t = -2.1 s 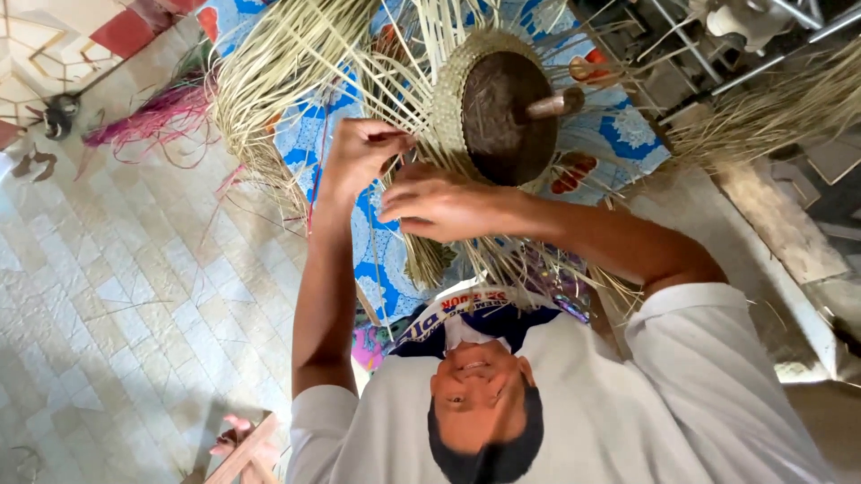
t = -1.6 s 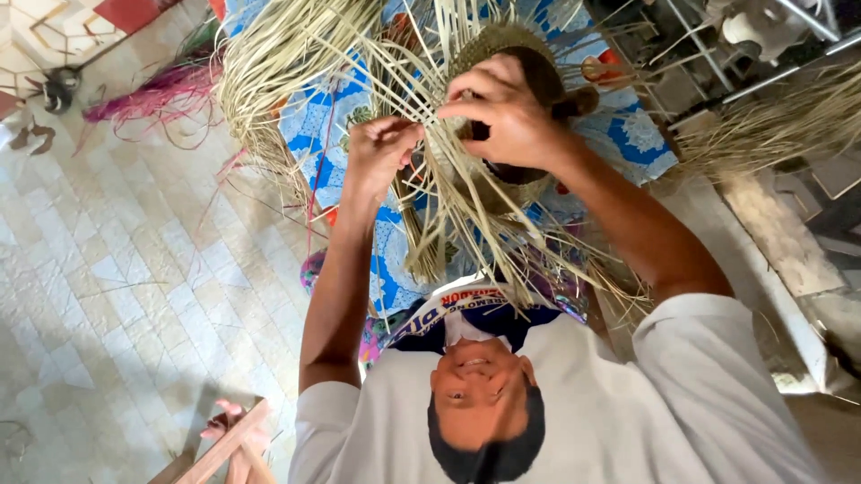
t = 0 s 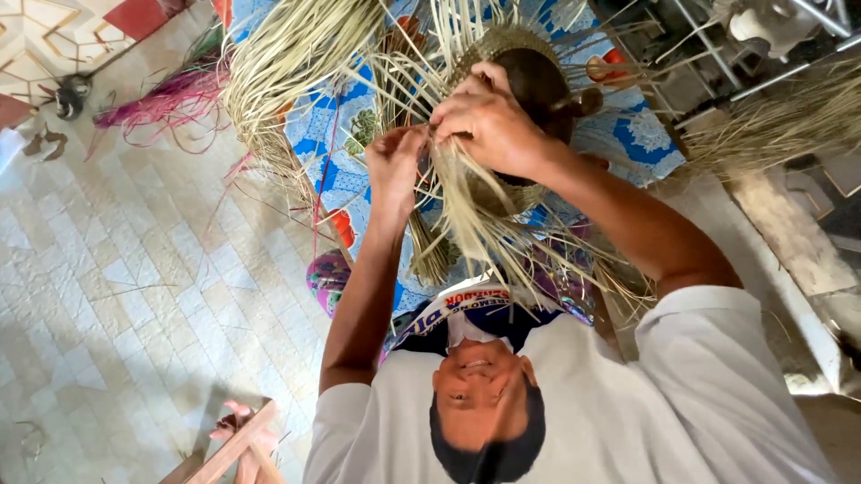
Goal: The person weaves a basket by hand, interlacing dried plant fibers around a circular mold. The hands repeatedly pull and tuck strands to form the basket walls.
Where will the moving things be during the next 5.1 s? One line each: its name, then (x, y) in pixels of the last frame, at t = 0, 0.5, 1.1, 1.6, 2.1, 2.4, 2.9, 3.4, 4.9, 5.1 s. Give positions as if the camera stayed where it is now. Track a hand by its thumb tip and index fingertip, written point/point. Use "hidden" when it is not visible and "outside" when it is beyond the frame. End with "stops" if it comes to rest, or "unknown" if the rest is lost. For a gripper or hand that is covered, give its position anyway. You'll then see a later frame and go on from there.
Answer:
left hand: (429, 133)/(433, 139) (426, 130)/(433, 129) (431, 123)/(435, 135) (433, 125)/(436, 129) (440, 120)/(432, 136) (440, 123)/(430, 135) (436, 119)/(435, 126) (443, 117)/(426, 143) (449, 111)/(444, 136) (461, 124)/(454, 121)
right hand: (440, 140)/(434, 140) (416, 113)/(433, 109) (424, 106)/(426, 101) (441, 130)/(453, 124) (422, 101)/(430, 91) (431, 108)/(442, 105) (437, 113)/(450, 108) (419, 92)/(423, 87) (541, 132)/(579, 105) (529, 94)/(554, 60)

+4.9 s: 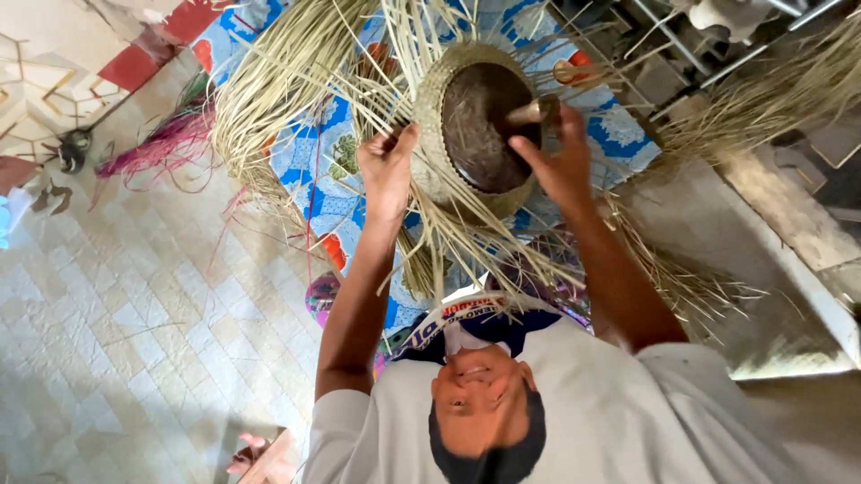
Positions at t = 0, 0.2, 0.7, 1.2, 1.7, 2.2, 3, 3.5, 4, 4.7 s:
partly woven straw basket on round wooden mold: (475, 129) (472, 126) (461, 119) (470, 128) (471, 128) (471, 128) (471, 128) (471, 128) (471, 129) (478, 120)
left hand: (417, 128)/(414, 153) (430, 139)/(424, 137) (441, 160)/(431, 151) (445, 165)/(438, 165) (353, 239)/(350, 245) (326, 256)/(338, 259) (441, 264)/(441, 261) (319, 260)/(323, 260) (400, 191)/(401, 192) (399, 195)/(404, 195)
right hand: (508, 139)/(542, 109) (491, 104)/(512, 69) (489, 101)/(477, 72) (504, 103)/(498, 73) (567, 132)/(568, 132) (578, 176)/(560, 159) (480, 270)/(440, 241) (643, 152)/(628, 102) (437, 162)/(429, 155) (457, 140)/(466, 136)

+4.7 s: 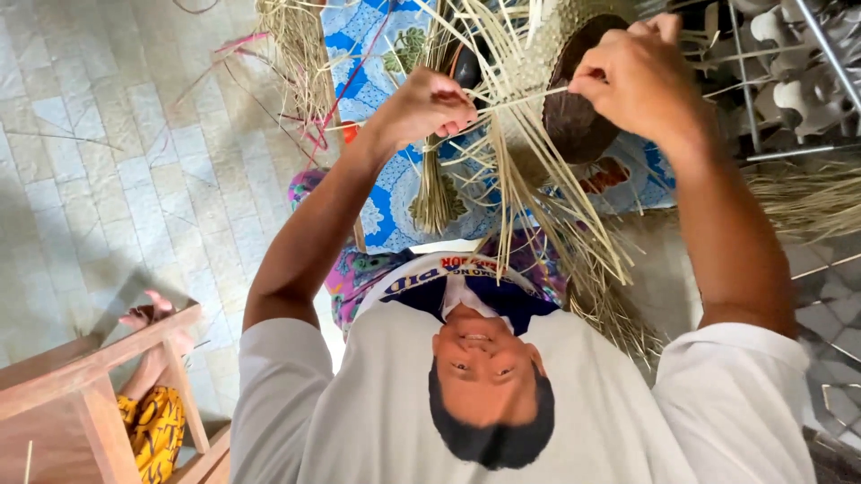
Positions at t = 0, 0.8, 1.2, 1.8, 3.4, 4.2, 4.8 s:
left hand: (469, 115)/(472, 119) (479, 107)/(483, 104) (484, 103)/(489, 100) (488, 99)/(482, 118) (492, 101)/(493, 110) (498, 102)/(491, 125) (491, 98)/(493, 93)
right hand: (564, 86)/(572, 88) (516, 97)/(530, 99) (523, 89)/(528, 75) (490, 93)/(496, 88) (502, 83)/(520, 82) (547, 126)/(503, 113) (505, 90)/(531, 100)

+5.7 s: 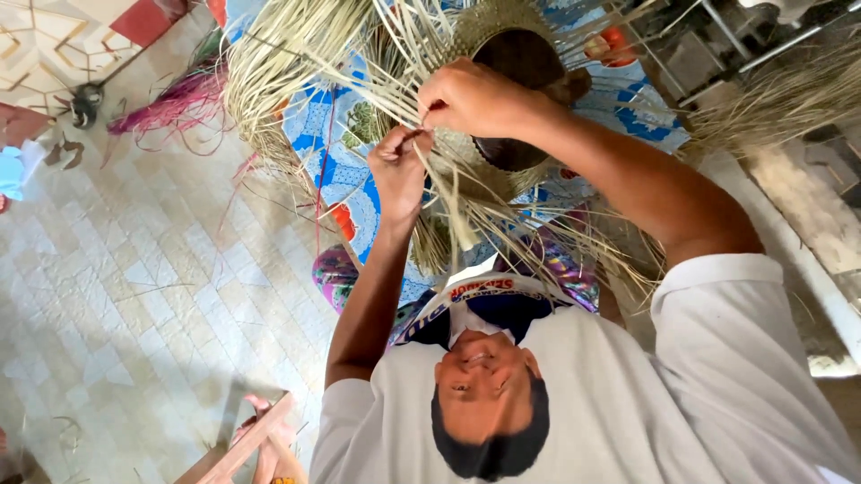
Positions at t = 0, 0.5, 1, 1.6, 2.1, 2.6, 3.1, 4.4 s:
left hand: (428, 132)/(430, 144) (435, 130)/(433, 146) (440, 121)/(421, 149) (420, 98)/(425, 147) (437, 116)/(428, 154) (432, 116)/(435, 136) (431, 121)/(431, 142) (586, 230)/(586, 228)
right hand: (425, 124)/(430, 128) (451, 123)/(453, 129) (411, 107)/(420, 102) (467, 212)/(464, 215) (447, 98)/(466, 104) (469, 151)/(466, 128) (539, 208)/(522, 196) (600, 236)/(599, 239)

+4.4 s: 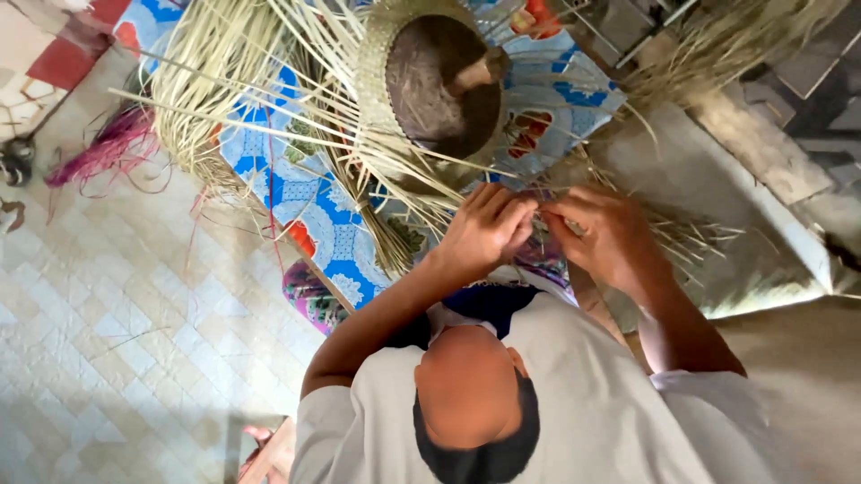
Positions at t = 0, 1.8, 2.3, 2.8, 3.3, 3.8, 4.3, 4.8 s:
left hand: (532, 212)/(533, 209) (352, 297)/(358, 304) (398, 316)/(400, 325) (341, 278)/(328, 274) (365, 144)/(363, 141) (387, 135)/(371, 126) (382, 128)/(357, 130) (371, 128)/(340, 128)

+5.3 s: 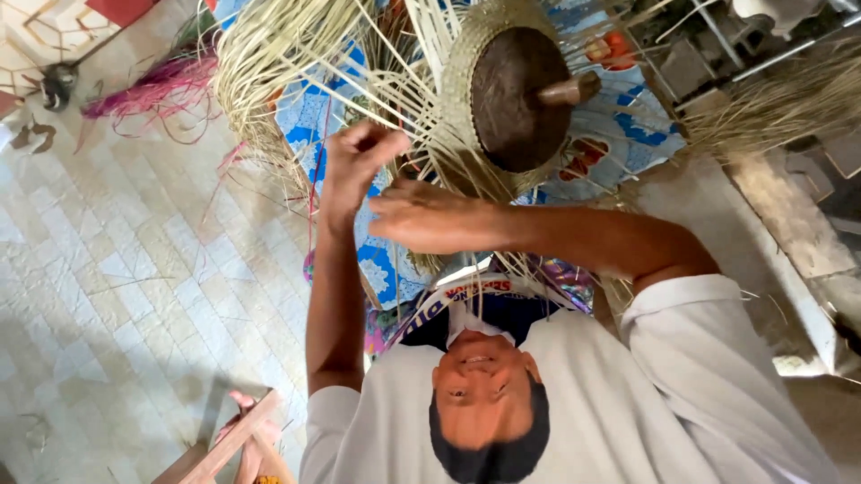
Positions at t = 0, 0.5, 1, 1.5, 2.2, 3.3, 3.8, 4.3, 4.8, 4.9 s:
left hand: (413, 140)/(400, 149) (420, 150)/(423, 145) (414, 143)/(422, 144) (424, 143)/(429, 149) (419, 146)/(428, 151) (425, 142)/(435, 140) (427, 141)/(438, 146) (429, 137)/(437, 145) (428, 136)/(427, 152) (429, 135)/(432, 140)
right hand: (395, 221)/(383, 235) (436, 195)/(426, 204) (464, 159)/(452, 108) (454, 158)/(447, 110) (418, 140)/(421, 132) (417, 127)/(420, 123) (437, 143)/(437, 143) (431, 131)/(430, 132) (421, 124)/(421, 120) (428, 132)/(429, 133)

